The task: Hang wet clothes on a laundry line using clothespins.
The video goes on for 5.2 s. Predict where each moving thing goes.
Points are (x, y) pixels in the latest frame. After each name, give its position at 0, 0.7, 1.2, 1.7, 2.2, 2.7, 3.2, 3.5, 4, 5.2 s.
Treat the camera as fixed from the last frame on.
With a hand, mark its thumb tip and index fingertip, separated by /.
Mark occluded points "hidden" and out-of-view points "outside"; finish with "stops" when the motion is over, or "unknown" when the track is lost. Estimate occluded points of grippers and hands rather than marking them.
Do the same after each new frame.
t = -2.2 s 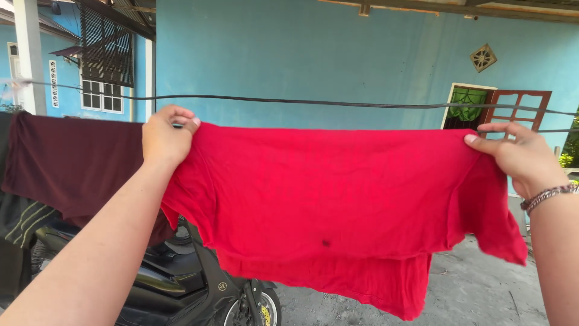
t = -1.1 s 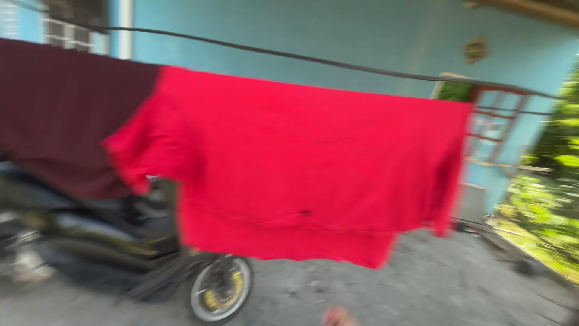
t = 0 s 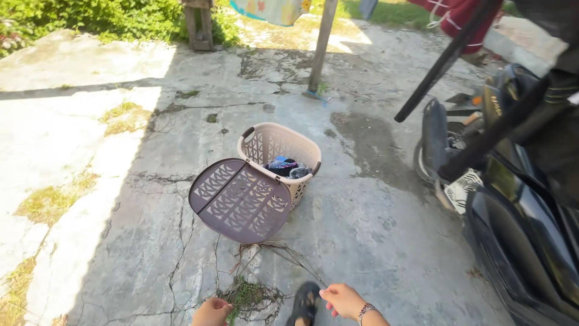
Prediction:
small black cloth: (282, 169) (282, 169) (282, 169) (282, 169) (253, 172) (252, 148) (258, 143) (265, 110) (274, 87) (257, 122)
left hand: (232, 303)/(226, 303) (259, 216)/(256, 220) (263, 213)/(253, 202) (266, 219)/(256, 213) (265, 224)/(255, 217) (264, 223)/(254, 217) (256, 199)/(251, 195) (237, 150)/(234, 151) (243, 108)/(242, 110) (240, 168)/(235, 167)
right hand: (320, 292)/(325, 302) (309, 228)/(311, 233) (286, 218)/(286, 219) (267, 207)/(263, 197) (272, 195)/(271, 188) (272, 160)/(274, 164) (294, 161)/(291, 165) (315, 149)/(315, 156) (322, 125)/(322, 128) (269, 185)/(268, 188)

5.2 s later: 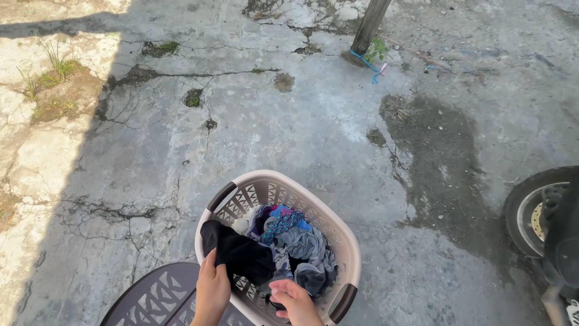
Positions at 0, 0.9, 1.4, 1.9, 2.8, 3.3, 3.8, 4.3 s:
black leggings: hidden (275, 297) (268, 289) (261, 264) hidden hidden hidden hidden
gray garment with light piping: (303, 258) (237, 259) (238, 250) (238, 250) hidden hidden hidden hidden
left hand: (218, 265)/(214, 250) (214, 281)/(208, 271) (257, 296)/(242, 279) (238, 291)/(241, 267) unknown
right hand: (276, 291)/(275, 285) (260, 273)/(256, 271) (299, 295)/(304, 299) (267, 302)/(271, 286) unknown

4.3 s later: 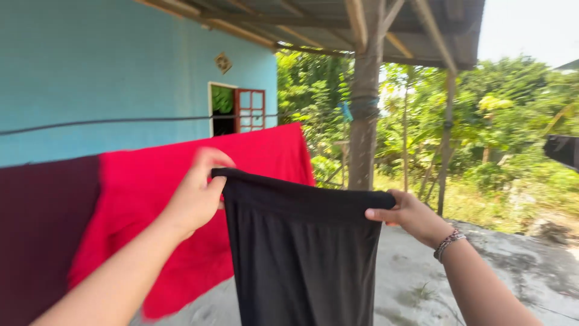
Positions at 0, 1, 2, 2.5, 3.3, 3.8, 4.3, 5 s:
black leggings: (303, 249) (311, 231) (266, 185) (266, 189) (256, 189) (272, 174) (262, 181) (247, 177)
green clothespin: hidden (344, 115) (344, 115) (344, 115) (344, 115) (344, 115) (334, 122) (335, 122)
left hand: (227, 181)/(233, 174) (231, 152)/(212, 158) (254, 114)/(229, 115) (239, 126)/(210, 127) (241, 146)/(229, 156) (261, 202)/(262, 219) (252, 230)/(257, 240) (214, 141)/(195, 155)
right hand: (368, 214)/(377, 202) (381, 158)/(387, 149) (304, 116)/(301, 114) (309, 103)/(307, 102) (294, 124)/(289, 138) (327, 173)/(323, 181) (307, 114)/(297, 121) (292, 120)/(293, 126)

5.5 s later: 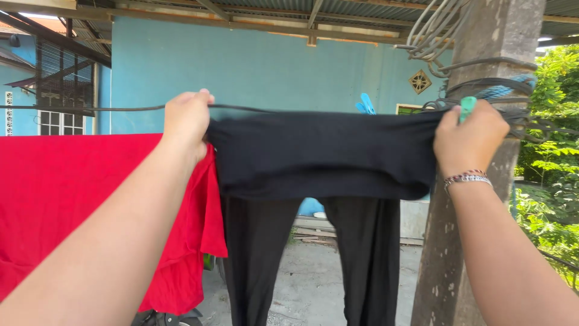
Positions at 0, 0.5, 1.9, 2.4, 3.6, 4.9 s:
black leggings: (317, 177) (319, 194) (306, 193) (304, 182) (347, 192) (347, 192)
green clothespin: (467, 108) (429, 132) (427, 141) (422, 145) (233, 131) (245, 137)
blue clothespin: (365, 104) (365, 104) (365, 104) (365, 104) (365, 104) (385, 71)
left hand: (205, 99)/(213, 105) (231, 139)/(229, 146) (199, 137)/(203, 137) (191, 142)/(179, 141) (214, 151)/(213, 145) (238, 163)/(234, 142)
right hand: (454, 111)/(460, 119) (408, 128)/(422, 139) (412, 133)/(421, 140) (414, 133)/(421, 142) (237, 128)/(229, 124) (339, 96)/(339, 89)

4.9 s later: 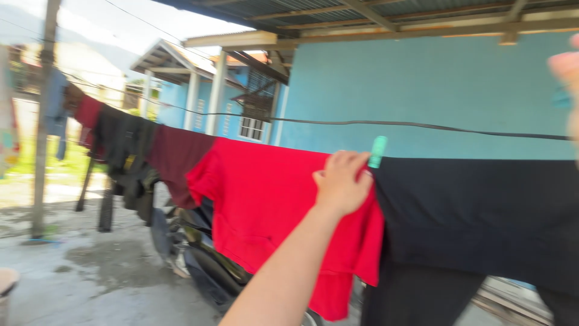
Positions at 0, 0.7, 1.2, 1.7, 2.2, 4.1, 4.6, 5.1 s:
blue clothespin: (563, 98) (274, 170) (218, 147) (217, 125) (225, 126) hidden hidden hidden
white clothespin: hidden hidden (197, 107) (197, 107) (197, 107) hidden (205, 130) (129, 108)
black garment with brown band: hidden (123, 130) (123, 130) (123, 130) (123, 130) (123, 130) (123, 130) (143, 139)
left hand: (366, 174)/(365, 155) (212, 230)/(211, 231) (132, 286)/(131, 289) (151, 176)/(156, 181) (222, 130)/(220, 132) (153, 139)/(159, 138) (130, 126)/(133, 125) (126, 115)/(125, 113)
right hand: (503, 117)/(505, 109) (271, 169)/(279, 163) (214, 141)/(223, 139) (217, 116)/(223, 118) (226, 117)/(231, 119) unknown

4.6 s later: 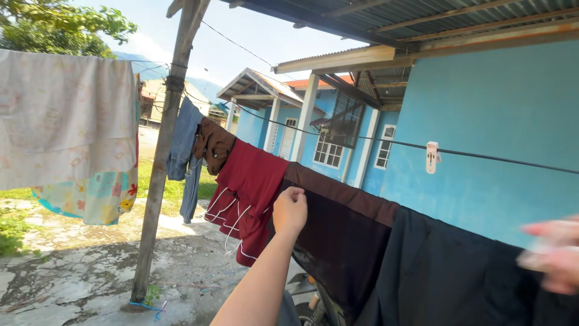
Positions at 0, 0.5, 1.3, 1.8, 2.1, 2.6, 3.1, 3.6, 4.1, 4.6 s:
white clothespin: (538, 254) (349, 186) (329, 155) (327, 148) (327, 148) (319, 163) (305, 150) stops
black garment with brown band: (342, 231) (342, 233) (345, 210) (341, 205) (342, 206) (346, 216) (346, 213) (335, 200) (362, 210) (356, 215)
left hand: (302, 195)/(304, 192) (290, 173)/(286, 168) (318, 168)/(315, 169) (313, 159)/(314, 159) (315, 159)/(319, 159) (315, 166)/(319, 166) (345, 158)/(347, 153) (421, 196)/(426, 195) (476, 205)/(476, 206) (457, 213)/(469, 200)
right hand: (551, 260)/(539, 248) (350, 183)/(359, 180) (330, 146)/(329, 156) (325, 141)/(336, 145) (323, 144)/(332, 143) (315, 160)/(324, 160) (373, 169)/(381, 166) (444, 208)/(453, 207) (465, 218)/(476, 209) (466, 196)/(500, 183)

